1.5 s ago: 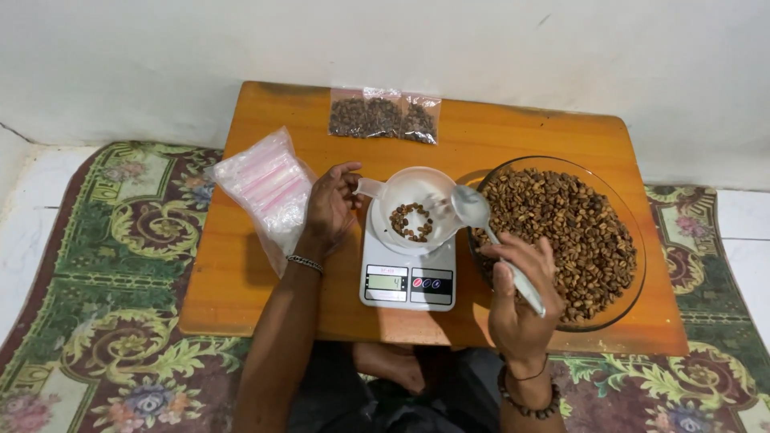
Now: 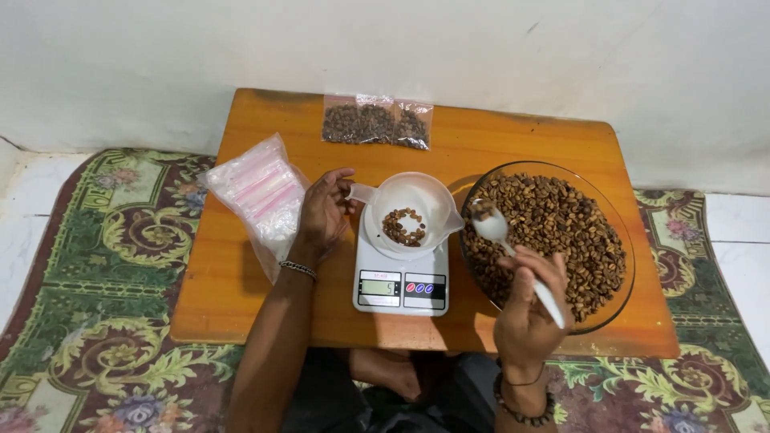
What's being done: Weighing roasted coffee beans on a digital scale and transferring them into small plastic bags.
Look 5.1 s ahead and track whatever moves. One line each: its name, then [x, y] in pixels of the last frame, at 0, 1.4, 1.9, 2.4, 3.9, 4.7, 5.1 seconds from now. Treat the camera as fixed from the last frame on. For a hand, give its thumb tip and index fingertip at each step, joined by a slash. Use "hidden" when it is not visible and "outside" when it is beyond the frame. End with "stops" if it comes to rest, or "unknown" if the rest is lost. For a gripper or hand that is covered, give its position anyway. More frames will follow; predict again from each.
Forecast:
metal spoon: [511, 254] [522, 250] [509, 251] [517, 239] [501, 243] [506, 247] [520, 246]
right hand: [522, 268]/[517, 258] [524, 258]/[520, 252] [518, 267]/[513, 257] [514, 253]/[511, 247] [505, 260]/[497, 261] [507, 256]/[501, 256] [530, 257]/[523, 250]

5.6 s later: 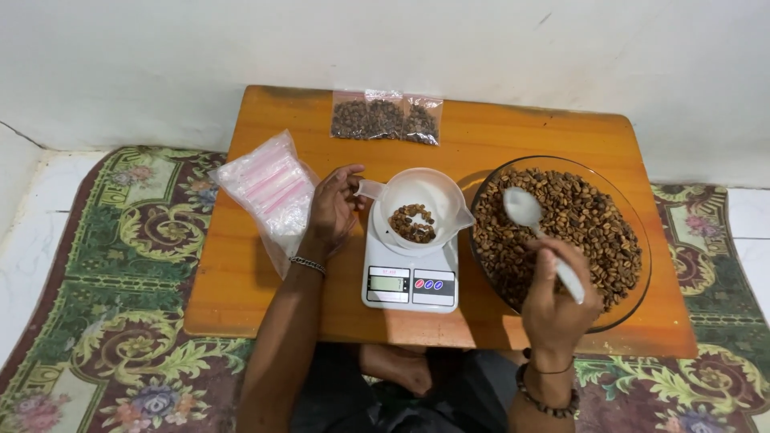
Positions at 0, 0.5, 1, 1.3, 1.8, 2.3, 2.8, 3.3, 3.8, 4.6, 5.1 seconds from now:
metal spoon: [540, 236] [535, 242] [534, 240] [536, 240] [543, 235] [537, 239] [494, 241] [578, 237] [540, 241] [526, 239] [530, 238]
right hand: [541, 249]/[540, 238] [540, 249]/[535, 240] [535, 249]/[532, 243] [547, 251]/[545, 241] [542, 243]/[540, 235] [554, 247]/[538, 239] [494, 266]/[488, 260] [574, 241]/[567, 236] [552, 245]/[537, 237] [535, 256]/[532, 244] [526, 243]/[522, 242]

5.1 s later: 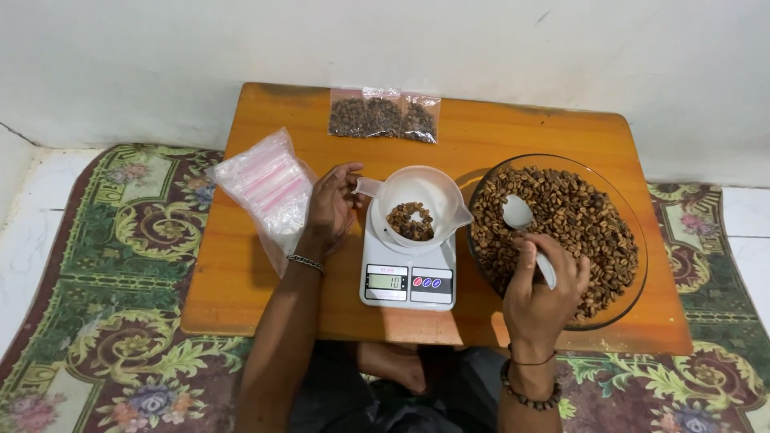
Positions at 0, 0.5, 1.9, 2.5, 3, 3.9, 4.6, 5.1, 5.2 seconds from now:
metal spoon: [529, 237] [531, 238] [544, 228] [542, 225] [538, 231] [537, 240] [515, 238] [549, 238] [538, 241]
right hand: [526, 242]/[521, 241] [546, 244]/[529, 235] [567, 233]/[548, 223] [555, 232]/[541, 225] [560, 235]/[542, 227] [542, 247]/[535, 240] [523, 259]/[521, 248] [549, 248]/[545, 238] [538, 249]/[536, 243]

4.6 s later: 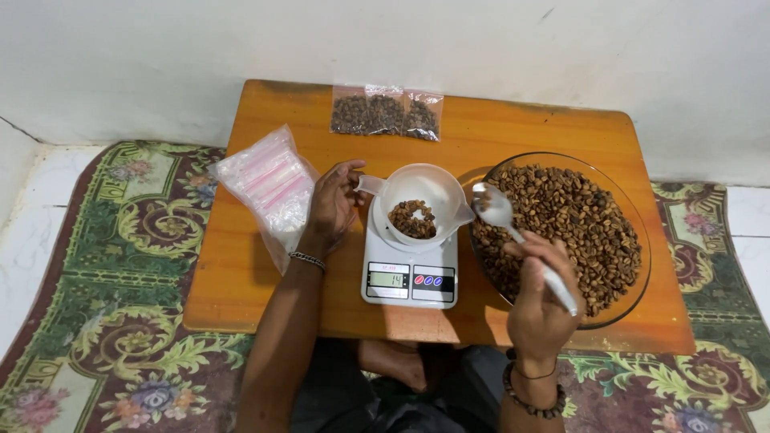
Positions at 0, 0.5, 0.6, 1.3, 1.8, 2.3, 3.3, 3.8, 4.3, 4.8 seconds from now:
metal spoon: [519, 238] [552, 238] [542, 241] [529, 243] [524, 236] [528, 239] [541, 236] [527, 241] [520, 233] [527, 239]
right hand: [527, 259]/[525, 248] [552, 248]/[549, 238] [542, 249]/[539, 243] [538, 249]/[529, 247] [526, 256]/[521, 247] [544, 246]/[529, 241] [546, 242]/[537, 234] [546, 244]/[529, 238] [526, 254]/[522, 240] [528, 248]/[524, 239]

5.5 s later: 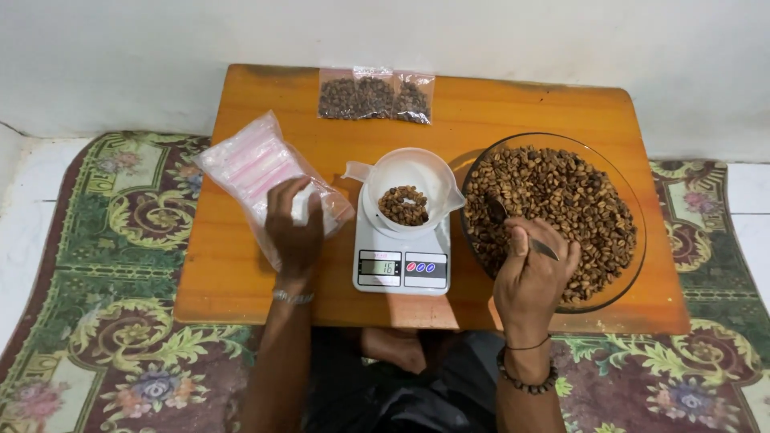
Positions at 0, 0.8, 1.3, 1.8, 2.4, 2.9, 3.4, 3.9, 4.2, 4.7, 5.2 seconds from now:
metal spoon: [516, 225] [515, 229] [514, 230] [515, 228] [509, 240] [504, 260] stops
small clear zip bag: hidden hidden hidden [296, 236] [245, 260] [378, 293] [395, 307] [438, 272] [430, 267] [423, 283] [420, 297]
left hand: [315, 192]/[308, 177] [314, 237]/[310, 216] [326, 238]/[309, 223] [308, 239]/[301, 240] [224, 263]/[233, 272] [339, 300]/[356, 294] [352, 297]/[363, 289] [392, 310]/[383, 285] [432, 308]/[433, 293] [427, 290]/[420, 265] [424, 318]/[424, 310]
right hand: [529, 227]/[504, 220] [530, 229]/[503, 223] [529, 229]/[503, 222] [525, 229]/[501, 225] [514, 236]/[512, 224] [502, 384]/[492, 365] [432, 313]/[413, 301] [454, 284]/[445, 286] [442, 292]/[444, 292] [423, 313]/[427, 313] [442, 303]/[443, 307]

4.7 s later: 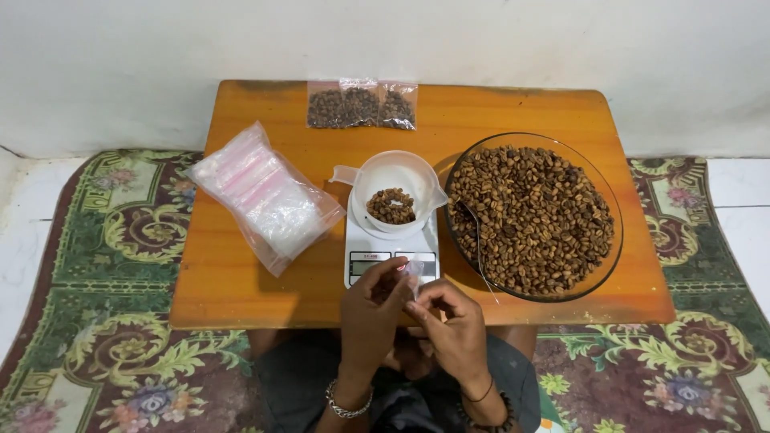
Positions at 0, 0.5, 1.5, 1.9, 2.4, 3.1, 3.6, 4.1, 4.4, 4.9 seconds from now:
translucent plastic measuring cup: [396, 191] [396, 191] [396, 191] [398, 191] [401, 171] [425, 143] [423, 142] [419, 145] stops
small clear zip bag: [410, 279] [408, 292] [408, 298] [405, 300] [397, 262] [412, 215] stops
left hand: [414, 286]/[407, 262] [412, 312]/[411, 304] [405, 319]/[399, 309] [406, 321]/[400, 313] [397, 267]/[391, 263] [412, 210]/[415, 205] [406, 202]/[409, 196] stops
right hand: [412, 309]/[415, 308] [429, 297]/[430, 301] [437, 288]/[449, 273] [408, 166]/[415, 140] [446, 161]/[452, 164] [471, 157]/[475, 178] [466, 160]/[472, 187] [462, 161]/[467, 185] stops

